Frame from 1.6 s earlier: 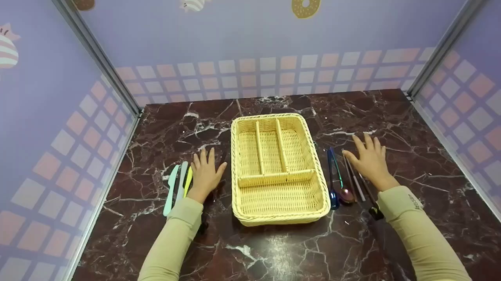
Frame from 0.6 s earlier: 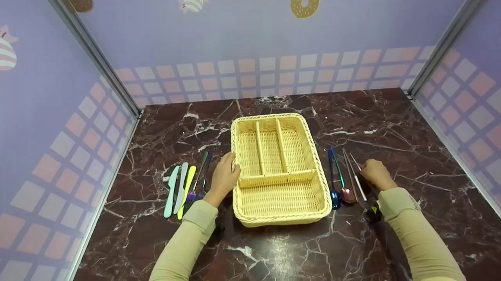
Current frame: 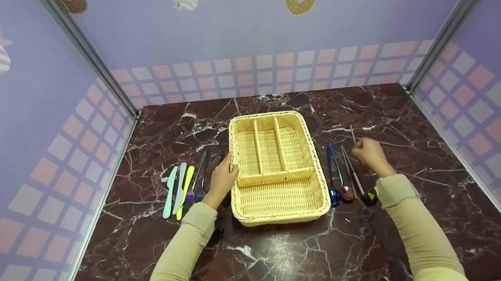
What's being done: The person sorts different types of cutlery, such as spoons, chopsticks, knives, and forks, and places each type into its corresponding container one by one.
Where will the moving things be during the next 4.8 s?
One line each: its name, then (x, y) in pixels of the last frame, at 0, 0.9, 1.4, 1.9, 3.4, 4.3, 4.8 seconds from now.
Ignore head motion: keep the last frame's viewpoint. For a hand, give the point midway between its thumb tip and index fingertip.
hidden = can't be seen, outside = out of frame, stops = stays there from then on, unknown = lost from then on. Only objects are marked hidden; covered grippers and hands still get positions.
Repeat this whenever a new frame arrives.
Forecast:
metal chopstick with tan handle: (357, 148) (285, 152) stops
metal chopstick with white handle: (353, 171) (353, 171) (353, 171) (353, 171) (347, 146) (292, 147) (289, 144)
right hand: (354, 149) (286, 141) (286, 154) unknown

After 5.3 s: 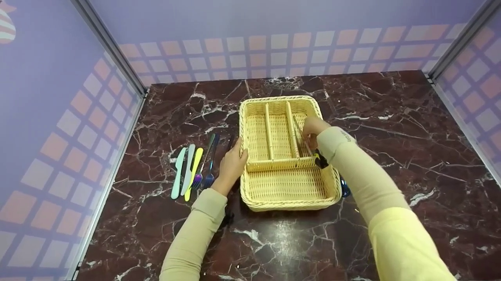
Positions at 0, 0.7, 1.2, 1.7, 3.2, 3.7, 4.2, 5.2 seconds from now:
metal chopstick with brown handle: (362, 163) (362, 163) (363, 163) (362, 163) (306, 136) stops
left hand: (242, 139) (241, 139) (241, 139) (241, 139) (242, 139) (241, 139) (241, 139) (230, 135)
right hand: (304, 133) (354, 122) (360, 157) (360, 156) (301, 124) (303, 128) (303, 127) (322, 137)

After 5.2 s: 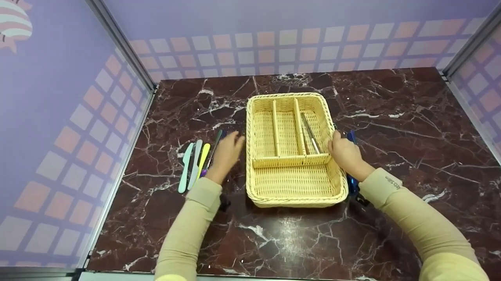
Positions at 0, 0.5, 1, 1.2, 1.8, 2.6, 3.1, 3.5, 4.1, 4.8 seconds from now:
blue metal fork: (222, 140) (218, 154) (220, 153) (219, 152) (253, 127) (297, 173) (294, 177) (294, 177) stops
left hand: (237, 131) (215, 159) (215, 159) (214, 158) (245, 135) (283, 167) (279, 173) (277, 172) (228, 132) (225, 170)

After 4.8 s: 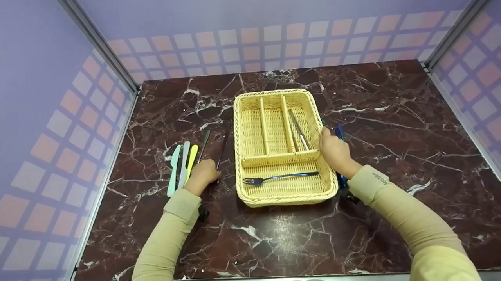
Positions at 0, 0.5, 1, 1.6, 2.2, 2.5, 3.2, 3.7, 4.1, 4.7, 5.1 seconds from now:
purple metal fork: (219, 158) (220, 158) (208, 151) (264, 141) (289, 165) (286, 168) (284, 181) stops
left hand: (214, 171) (215, 164) (201, 152) (249, 136) (269, 159) (267, 161) (269, 166) (263, 145) (206, 139) (193, 160) (197, 168)

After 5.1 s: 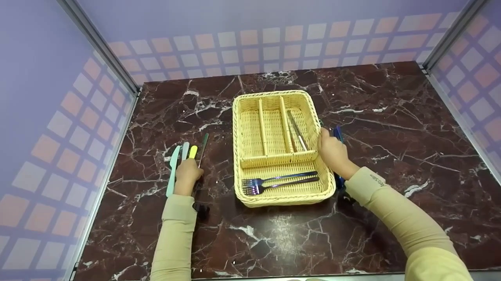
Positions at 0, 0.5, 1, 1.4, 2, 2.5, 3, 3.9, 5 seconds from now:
iridescent green metal fork: (200, 160) (203, 159) (239, 137) (284, 171) (281, 188) (283, 192) stops
mint green plastic knife: (172, 171) (172, 171) (172, 171) (172, 171) (172, 171) (172, 171) (172, 171) (171, 171) (218, 124)
left hand: (196, 169) (198, 166) (233, 139) (269, 168) (270, 184) (272, 186) (217, 137) (167, 177) (220, 131)

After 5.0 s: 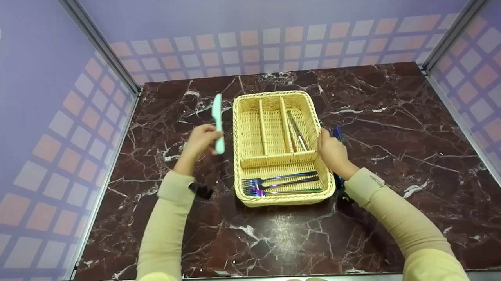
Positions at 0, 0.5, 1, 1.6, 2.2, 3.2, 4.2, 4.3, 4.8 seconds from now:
mint green plastic knife: (218, 124) (272, 121) (281, 133) (281, 130) (279, 134) stops
pale grey-blue plastic knife: (183, 167) (183, 167) (183, 167) (183, 167) hidden (184, 164) (214, 125) (229, 121) (267, 120)
left hand: (220, 131) (268, 127) (279, 135) (280, 140) (203, 124) (180, 161) (214, 123) (227, 119) (265, 117)

